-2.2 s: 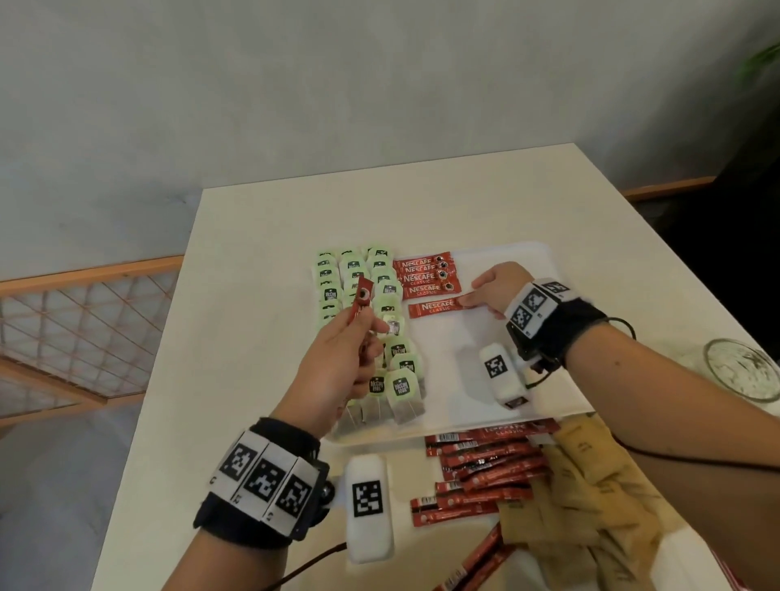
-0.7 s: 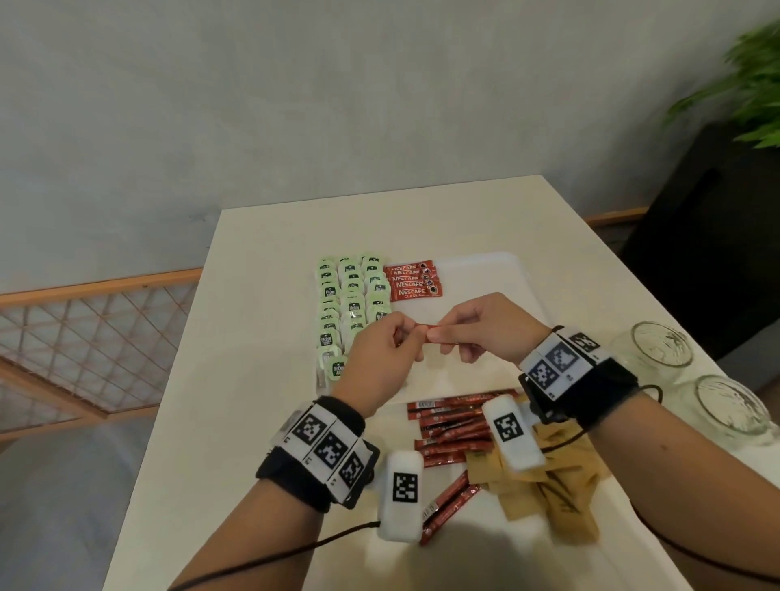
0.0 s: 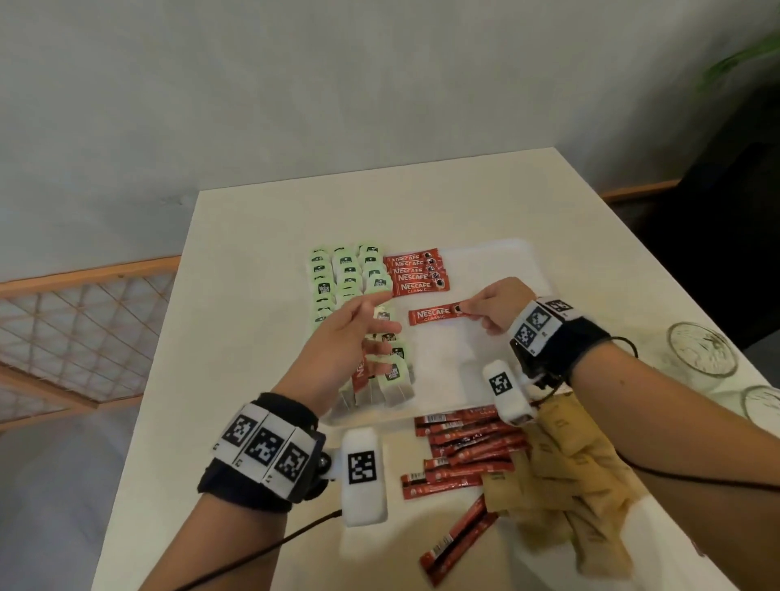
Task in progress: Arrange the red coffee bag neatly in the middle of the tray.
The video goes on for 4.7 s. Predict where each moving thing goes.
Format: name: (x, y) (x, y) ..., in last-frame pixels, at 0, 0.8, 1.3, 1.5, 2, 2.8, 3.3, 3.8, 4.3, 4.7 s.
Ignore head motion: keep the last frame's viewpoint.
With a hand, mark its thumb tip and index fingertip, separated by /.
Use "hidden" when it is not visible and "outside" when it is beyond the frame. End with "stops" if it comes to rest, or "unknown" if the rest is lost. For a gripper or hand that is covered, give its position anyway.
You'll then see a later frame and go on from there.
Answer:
red Nescafe coffee stick: (436, 313) (421, 295) stops
red Nescafe coffee stick: (361, 372) (360, 346) (440, 344) (452, 347) (436, 341) (425, 308) stops
red Nescafe coffee stick: hidden hidden hidden hidden hidden hidden hidden (484, 488) (504, 505) (527, 481)
left hand: (369, 301)/(392, 293) (338, 271)/(389, 300) (467, 345)/(465, 353) (432, 347)/(438, 347) (431, 334)/(423, 340) (372, 298)/(370, 304) (390, 315)/(387, 318) (465, 492)/(444, 443) (443, 473)/(441, 446) (437, 457)/(425, 454)
right hand: (460, 306)/(469, 314) (438, 282)/(460, 279) (457, 339)/(457, 340) (477, 340)/(484, 351) (452, 340)/(456, 340) (448, 302)/(464, 294) (457, 305)/(473, 299) (485, 503)/(481, 460) (502, 470)/(486, 454) (516, 447)/(504, 426)

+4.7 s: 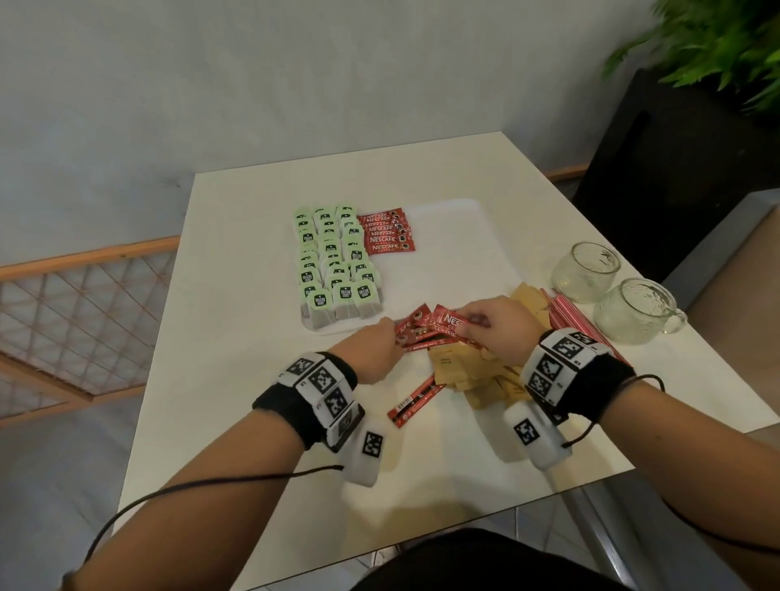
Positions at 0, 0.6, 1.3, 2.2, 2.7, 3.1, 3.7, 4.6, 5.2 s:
red Nescafe coffee stick: (453, 324) (430, 281) (407, 264) (392, 259) (390, 246) stops
red Nescafe coffee stick: (414, 330) (388, 303) (379, 255) (333, 238) (356, 255) (402, 247) (446, 226) (407, 257) (391, 251)
red Nescafe coffee stick: (412, 320) (359, 270) (370, 250) (309, 222) (344, 234) (371, 244) (365, 218) (345, 218) (335, 225)
left hand: (399, 343)/(391, 345) (385, 284)/(395, 288) (402, 260)/(395, 267) (335, 232)/(343, 232) (365, 239)/(370, 259) (391, 250)/(392, 270) (383, 225)/(384, 246) (358, 228)/(354, 242) (338, 234)/(340, 245)
right hand: (456, 327)/(449, 318) (432, 285)/(426, 291) (412, 258)/(419, 270) (409, 258)/(416, 261) (408, 225)/(415, 246) (418, 239)/(416, 248) (426, 216)/(431, 220) (427, 253)/(423, 255) (403, 250)/(420, 244)

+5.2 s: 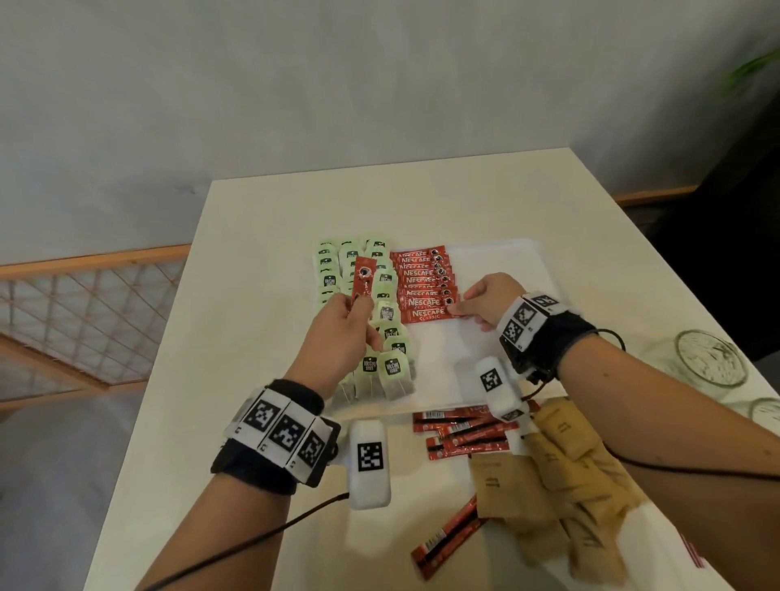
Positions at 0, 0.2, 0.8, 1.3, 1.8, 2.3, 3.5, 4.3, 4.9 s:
red Nescafe coffee stick: (363, 283) (389, 306) (450, 333) (453, 324) (440, 335) (431, 320) stops
red Nescafe coffee stick: hidden (375, 316) (402, 336) (401, 326) (360, 292) (360, 304) (435, 338) (438, 336) (440, 333)
left hand: (366, 297)/(368, 312) (395, 312)/(400, 331) (430, 332)/(434, 359) (425, 322)/(424, 339) (367, 291)/(380, 292) (365, 307)/(372, 316) (419, 335)/(418, 350) (378, 313)/(380, 316) (486, 534)/(456, 484)
right hand: (444, 307)/(465, 300) (451, 289)/(468, 299) (475, 322)/(472, 329) (487, 321)/(483, 322) (458, 329)/(470, 326) (451, 312)/(473, 307) (454, 332)/(454, 331) (456, 331)/(473, 324) (483, 426)/(480, 408)

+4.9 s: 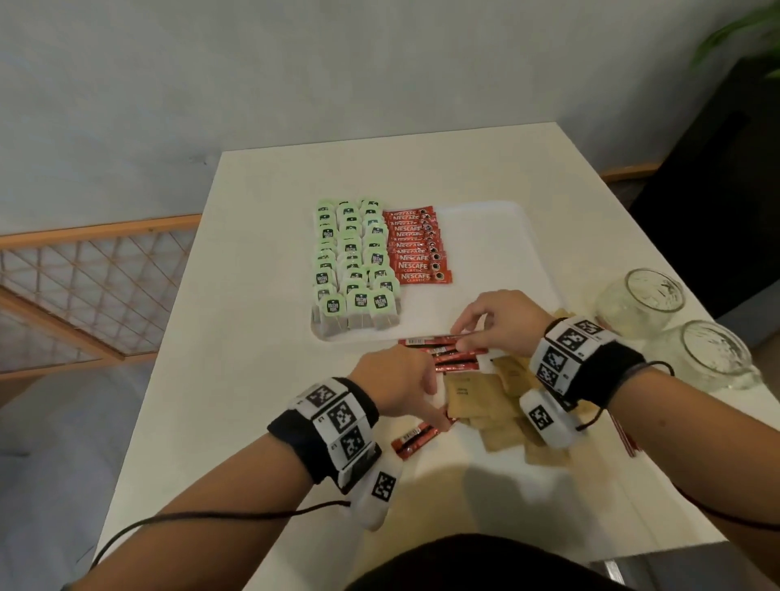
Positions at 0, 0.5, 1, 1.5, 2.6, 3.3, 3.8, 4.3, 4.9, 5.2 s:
red Nescafe coffee stick: (439, 342) (471, 359) (476, 358) (487, 334) (445, 287) (426, 288) (423, 281) stops
red Nescafe coffee stick: (414, 436) (423, 415) (421, 370) (419, 328) (395, 270) (359, 252) (405, 272) (426, 298) (447, 287) (443, 300)
red Nescafe coffee stick: (420, 444) (424, 424) (425, 377) (426, 334) (399, 275) (346, 247) (375, 265) (382, 288) (365, 255) (349, 248)
red Nescafe coffee stick: hidden (449, 375) (482, 364) (482, 356) (478, 349) stops
left hand: (453, 425)/(431, 392) (413, 418)/(414, 409) (433, 352)/(428, 335) (423, 344)/(414, 351) (422, 275)/(411, 290) (359, 249)/(362, 266) (404, 273)/(400, 276) (422, 294)/(419, 291) (387, 249)/(373, 253) (356, 259)/(359, 258)
right hand: (456, 345)/(453, 332) (479, 371)/(475, 359) (502, 358)/(502, 357) (517, 336)/(519, 348) (472, 282)/(469, 290) (441, 283)/(458, 274) (437, 246)/(437, 266) (450, 287)/(450, 280) (480, 277)/(474, 283) (468, 292)/(469, 295)

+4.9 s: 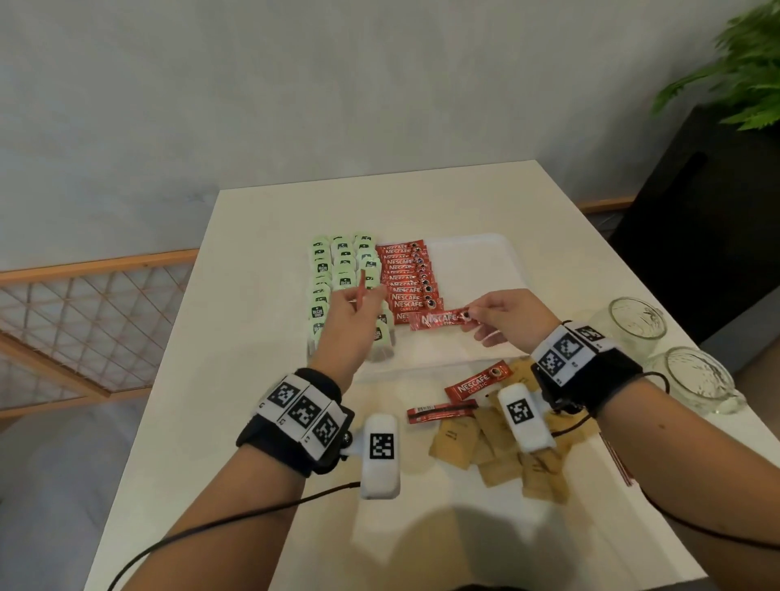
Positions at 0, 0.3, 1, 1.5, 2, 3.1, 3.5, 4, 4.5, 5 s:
red Nescafe coffee stick: (440, 319) (437, 331) (422, 325) stops
red Nescafe coffee stick: (361, 291) (344, 285) (393, 322) (424, 319) (418, 318) (425, 336) stops
red Nescafe coffee stick: (478, 381) (478, 381) (478, 381) (478, 381) (478, 381) (478, 381) (475, 385) (479, 398) (450, 362) (441, 352)
red Nescafe coffee stick: (441, 413) (441, 413) (441, 413) (441, 413) (441, 413) (441, 413) (456, 409) (433, 388) (409, 359) (366, 323)
left hand: (382, 285)/(368, 288) (352, 294)/(354, 293) (411, 319)/(406, 335) (410, 313)/(420, 321) (411, 324)/(411, 310) (396, 322)/(398, 315) (461, 420)/(453, 399) (429, 399)/(424, 397) (440, 363)/(434, 367) (354, 324)/(367, 339)
right hand: (472, 310)/(467, 315) (460, 323)/(462, 327) (429, 294)/(438, 305) (443, 313)/(437, 306) (436, 315)/(440, 317) (444, 329)/(462, 322) (477, 389)/(471, 374) (486, 408)/(490, 390) (456, 371)/(458, 365) (464, 341)/(476, 351)

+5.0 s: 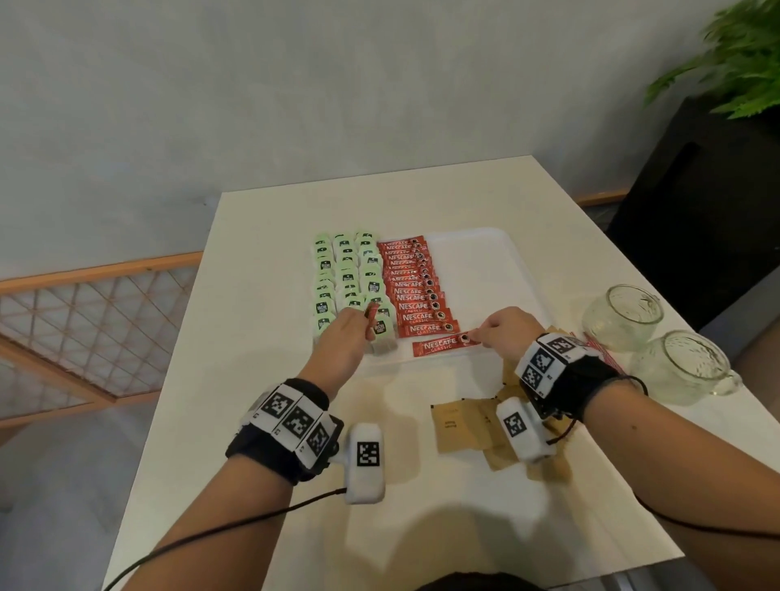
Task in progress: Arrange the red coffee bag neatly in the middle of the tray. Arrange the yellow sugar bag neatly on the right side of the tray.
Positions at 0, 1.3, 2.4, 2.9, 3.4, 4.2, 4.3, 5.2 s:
red Nescafe coffee stick: (370, 316) (423, 322) (439, 345) stops
bunch of yellow-brown sugar packets: (459, 425) (459, 425) (459, 425) (463, 424) (464, 416) (478, 398) (474, 408) (458, 348)
yellow-brown sugar packet: hidden hidden (523, 403) (523, 403) (509, 407) (504, 395) (510, 389) (487, 331)
left hand: (359, 317)/(372, 331) (407, 323)/(412, 314) (427, 346)/(436, 341) (458, 441)/(444, 404) (464, 407)/(452, 416) (495, 419)/(482, 393) (479, 407)/(468, 379) (478, 352)/(460, 325)
right hand: (466, 332)/(478, 341) (447, 317)/(447, 316) (494, 331)/(502, 319) (536, 386)/(532, 378) (514, 413)/(528, 404) (505, 395)/(515, 394) (512, 391)/(524, 392) (491, 339)/(493, 304)

